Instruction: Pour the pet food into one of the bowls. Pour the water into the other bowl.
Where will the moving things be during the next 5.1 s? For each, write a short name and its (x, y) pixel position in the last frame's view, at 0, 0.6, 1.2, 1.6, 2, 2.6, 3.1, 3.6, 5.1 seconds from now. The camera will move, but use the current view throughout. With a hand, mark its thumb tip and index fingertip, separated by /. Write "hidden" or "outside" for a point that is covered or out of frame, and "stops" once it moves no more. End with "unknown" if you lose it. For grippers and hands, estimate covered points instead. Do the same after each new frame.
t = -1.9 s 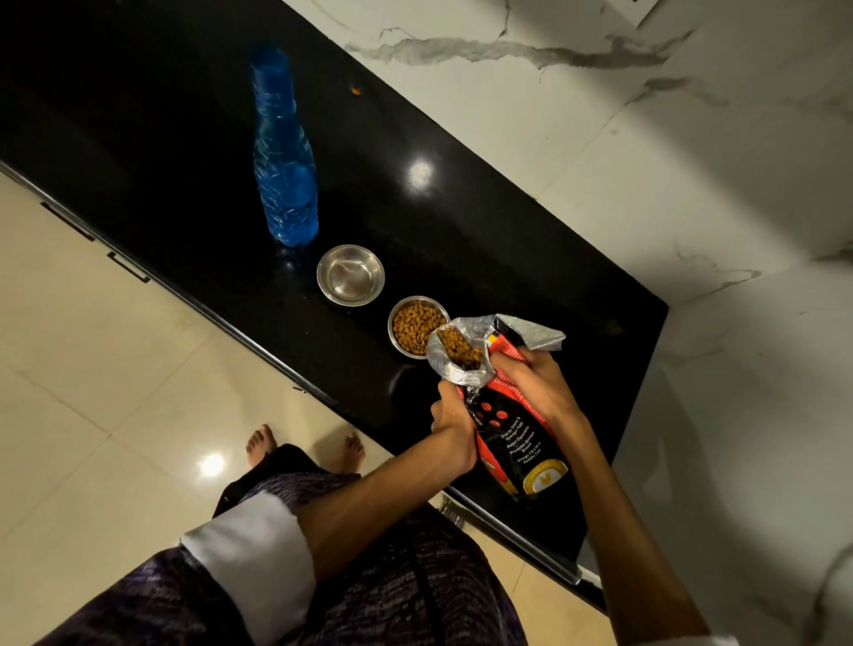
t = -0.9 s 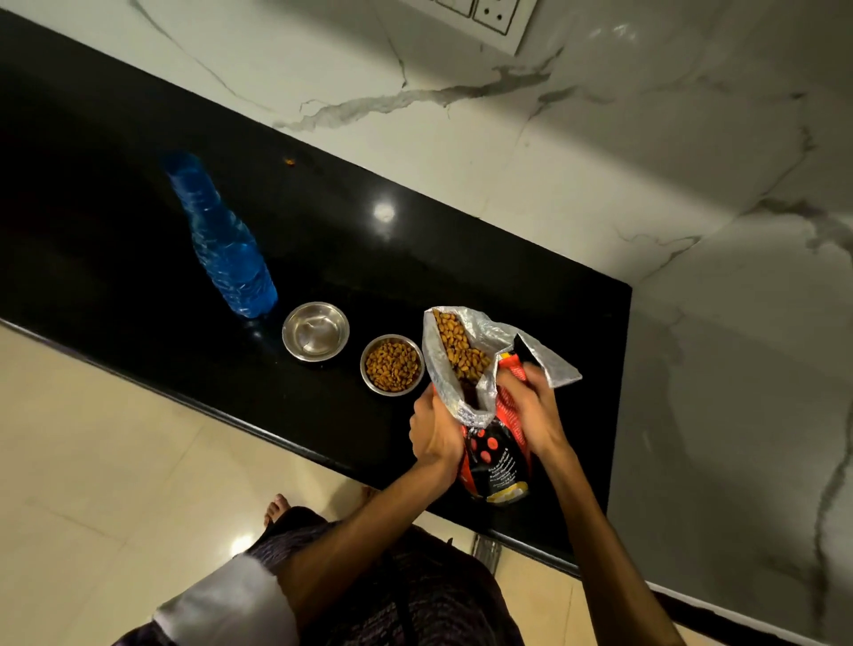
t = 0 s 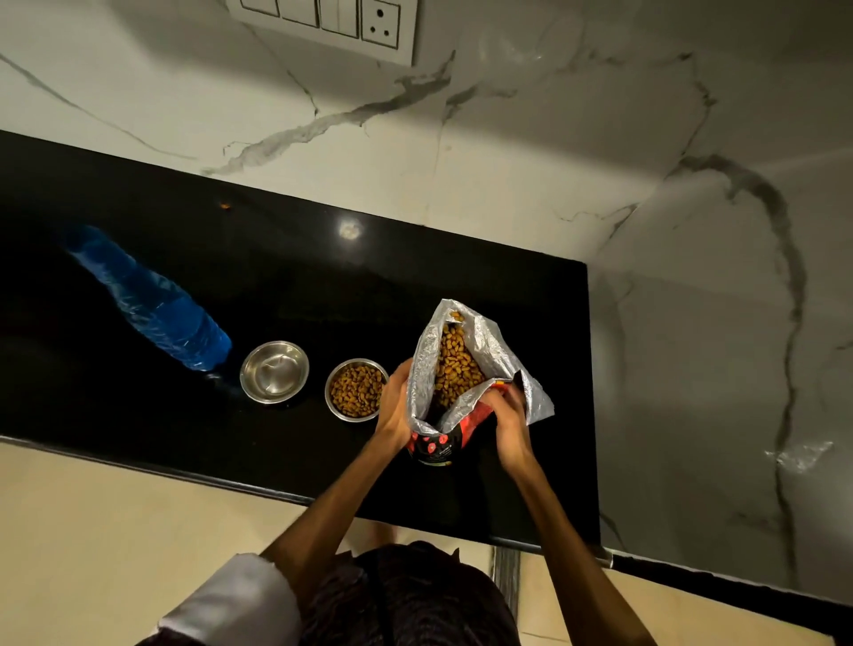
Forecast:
blue plastic water bottle: (159, 308) (159, 308) (159, 308) (159, 308) (159, 308) (159, 308) (159, 308) (158, 305) (172, 292)
left hand: (420, 374)/(432, 381) (411, 362)/(432, 366) (375, 384)/(396, 379) (306, 394)/(338, 381) (255, 399)/(277, 388) (201, 402)/(222, 391) (124, 350)/(128, 337) (101, 313)/(83, 296) (150, 339)/(143, 311)
right hand: (472, 395)/(471, 387) (472, 412)/(489, 381) (438, 447)/(489, 406) (356, 457)/(409, 406) (293, 443)/(338, 395) (261, 431)/(291, 382) (217, 372)/(235, 318) (117, 351)/(175, 276) (105, 314)/(169, 260)

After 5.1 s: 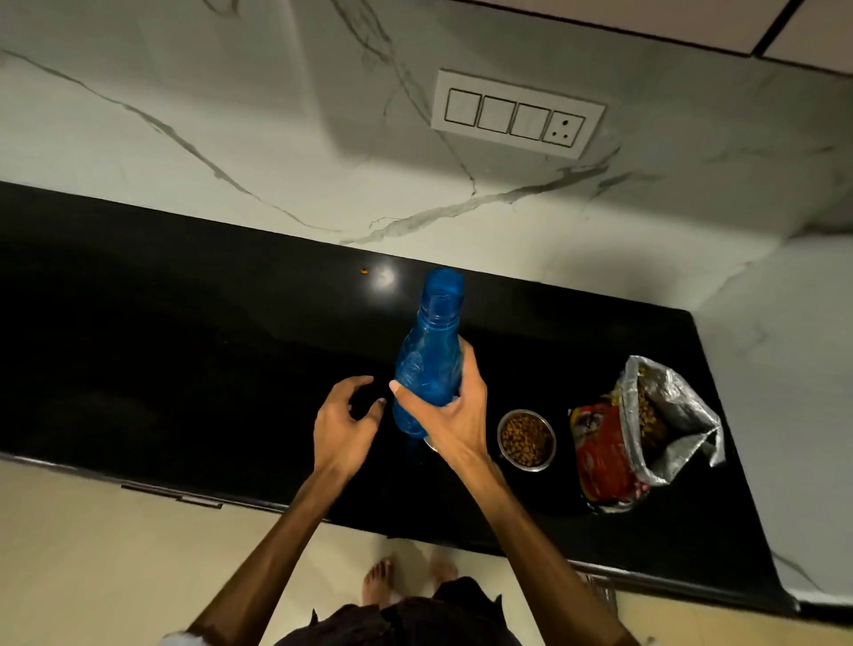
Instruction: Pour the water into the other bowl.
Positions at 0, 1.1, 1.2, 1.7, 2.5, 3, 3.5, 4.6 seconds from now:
blue plastic water bottle: (431, 360) (519, 469) (520, 474) (527, 489) stops
left hand: (381, 400)/(371, 375) (401, 452)/(383, 411) stops
right hand: (397, 382)/(442, 333) (496, 487)/(534, 441) (499, 492)/(537, 446) (508, 508)/(541, 459) (509, 513)/(541, 463) (505, 512)/(535, 463) stops

